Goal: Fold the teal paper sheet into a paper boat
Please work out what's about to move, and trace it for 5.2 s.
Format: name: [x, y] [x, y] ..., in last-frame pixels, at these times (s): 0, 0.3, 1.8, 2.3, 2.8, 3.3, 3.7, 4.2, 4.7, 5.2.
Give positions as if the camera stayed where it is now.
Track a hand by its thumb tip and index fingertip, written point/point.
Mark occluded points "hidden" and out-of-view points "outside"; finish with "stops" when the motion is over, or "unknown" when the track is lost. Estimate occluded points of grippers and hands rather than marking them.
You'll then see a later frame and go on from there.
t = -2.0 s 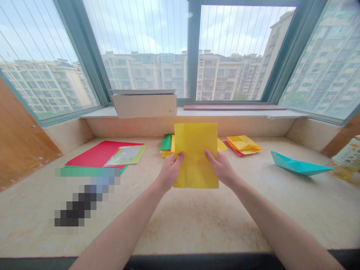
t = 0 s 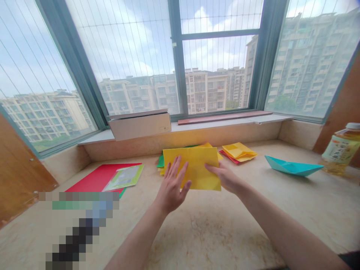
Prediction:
yellow paper sheet: [193, 168] [193, 174] [184, 172] [183, 166] [181, 158] [183, 158] [185, 163] [188, 164] [186, 158] [188, 160]
left hand: [189, 183]/[189, 163] [180, 170]/[162, 153] [177, 170]/[182, 161] [183, 172]/[182, 162] [183, 176]/[187, 163] [185, 176]/[191, 167] [186, 181]/[195, 175] [187, 179]/[195, 172] [185, 173]/[190, 164] [194, 181]/[200, 175]
right hand: [205, 165]/[198, 160] [205, 164]/[196, 164] [200, 183]/[187, 180] [196, 190]/[182, 180] [200, 180]/[191, 176] [197, 175]/[195, 177] [198, 174]/[198, 177] [200, 175]/[197, 177] [202, 170]/[200, 170] [202, 169]/[202, 171]

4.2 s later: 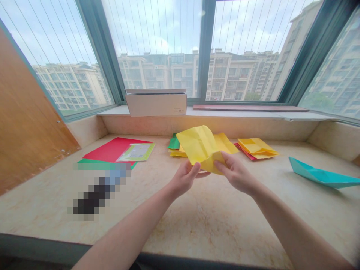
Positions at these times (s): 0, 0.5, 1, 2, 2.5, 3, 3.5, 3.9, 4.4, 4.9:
yellow paper sheet: [202, 149] [201, 142] [202, 145] [208, 152] [209, 193] [204, 185] [204, 186] [199, 190] stops
left hand: [200, 163]/[209, 159] [199, 157]/[204, 149] [207, 167]/[214, 162] [197, 157]/[202, 153] [200, 181]/[209, 180] [191, 159]/[193, 159] [197, 176]/[201, 174] [195, 176]/[200, 173] stops
right hand: [213, 163]/[210, 163] [217, 158]/[215, 158] [217, 157]/[216, 159] [195, 191]/[190, 176] [218, 165]/[215, 161] [215, 169]/[215, 167] [216, 172]/[211, 166] [213, 184]/[199, 180] [209, 185]/[198, 181] [210, 185]/[198, 182]

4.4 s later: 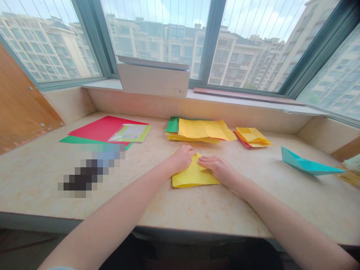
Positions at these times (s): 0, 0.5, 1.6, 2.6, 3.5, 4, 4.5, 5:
yellow paper sheet: [195, 173] [194, 173] [196, 171] [196, 171] [207, 163] [210, 164] [212, 165] [211, 162]
left hand: [190, 157]/[197, 156] [191, 157]/[196, 157] [194, 157]/[199, 155] [194, 158]/[196, 149] [195, 141]/[194, 148] [196, 143]/[193, 152] [197, 144]/[194, 152] [195, 141]/[191, 150]
right hand: [206, 168]/[195, 164] [206, 168]/[195, 165] [215, 175]/[207, 172] [213, 168]/[213, 166] [227, 146]/[223, 139] [232, 138]/[229, 133] [233, 135]/[232, 125] [241, 128]/[235, 125]

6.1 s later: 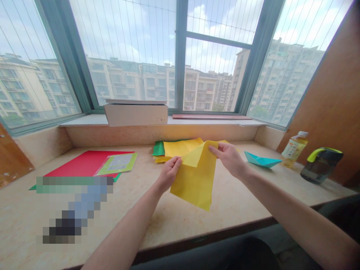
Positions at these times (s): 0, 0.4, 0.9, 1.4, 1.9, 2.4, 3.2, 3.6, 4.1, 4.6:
yellow paper sheet: [197, 173] [200, 173] [204, 178] [201, 174] [195, 169] [196, 170] [187, 168] [189, 168] [192, 162] [190, 155]
left hand: [184, 160]/[186, 164] [185, 162]/[189, 166] [188, 166]/[194, 172] [190, 164]/[189, 168] [184, 161]/[183, 162] [188, 165]/[189, 166] [182, 165]/[186, 164] [183, 163]/[187, 162] [182, 156]/[183, 160] [181, 160]/[182, 154]
right hand: [209, 146]/[205, 147] [211, 146]/[209, 150] [208, 147]/[214, 157] [202, 143]/[199, 147] [200, 157]/[197, 150] [194, 162]/[190, 154] [202, 159]/[200, 159] [207, 153]/[205, 152] [215, 148]/[211, 140] [195, 175]/[183, 171]

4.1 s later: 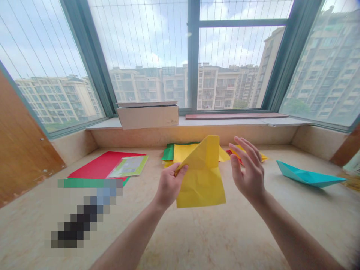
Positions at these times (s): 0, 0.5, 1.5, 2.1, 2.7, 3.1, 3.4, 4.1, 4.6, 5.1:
yellow paper sheet: [202, 174] [199, 164] [203, 187] stops
left hand: [188, 167]/[190, 171] [188, 170]/[190, 162] [194, 193]/[199, 194] [203, 203]/[201, 200] [203, 201]/[202, 200] [206, 206]/[205, 199] [208, 210]/[206, 202] [207, 211]/[205, 200] [206, 203]/[206, 200] [208, 207]/[206, 201]
right hand: [232, 159]/[226, 149] [205, 190]/[190, 186] [213, 209]/[205, 207] [209, 193]/[213, 195] [207, 192]/[213, 193] stops

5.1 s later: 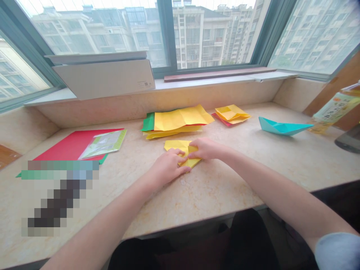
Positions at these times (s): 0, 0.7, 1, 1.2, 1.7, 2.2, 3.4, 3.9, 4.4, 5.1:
yellow paper sheet: [186, 151] [186, 153] [186, 153] [186, 154] [186, 153] [187, 154] [187, 144] [186, 136] [189, 135] [190, 135]
left hand: [191, 169]/[189, 164] [190, 166]/[190, 163] [190, 165]/[190, 162] [186, 163]/[190, 162] [187, 164]/[190, 161] [188, 173]/[188, 162] [179, 148]/[182, 140] [185, 154]/[178, 128] [182, 150]/[190, 143] [178, 146]/[189, 144]
right hand: [188, 157]/[195, 155] [190, 158]/[190, 150] [190, 158]/[190, 150] [190, 158]/[189, 150] [190, 160]/[190, 151] [191, 161]/[188, 151] [192, 140]/[192, 140] [188, 150]/[190, 150] [187, 147]/[191, 142] [188, 144]/[198, 119]

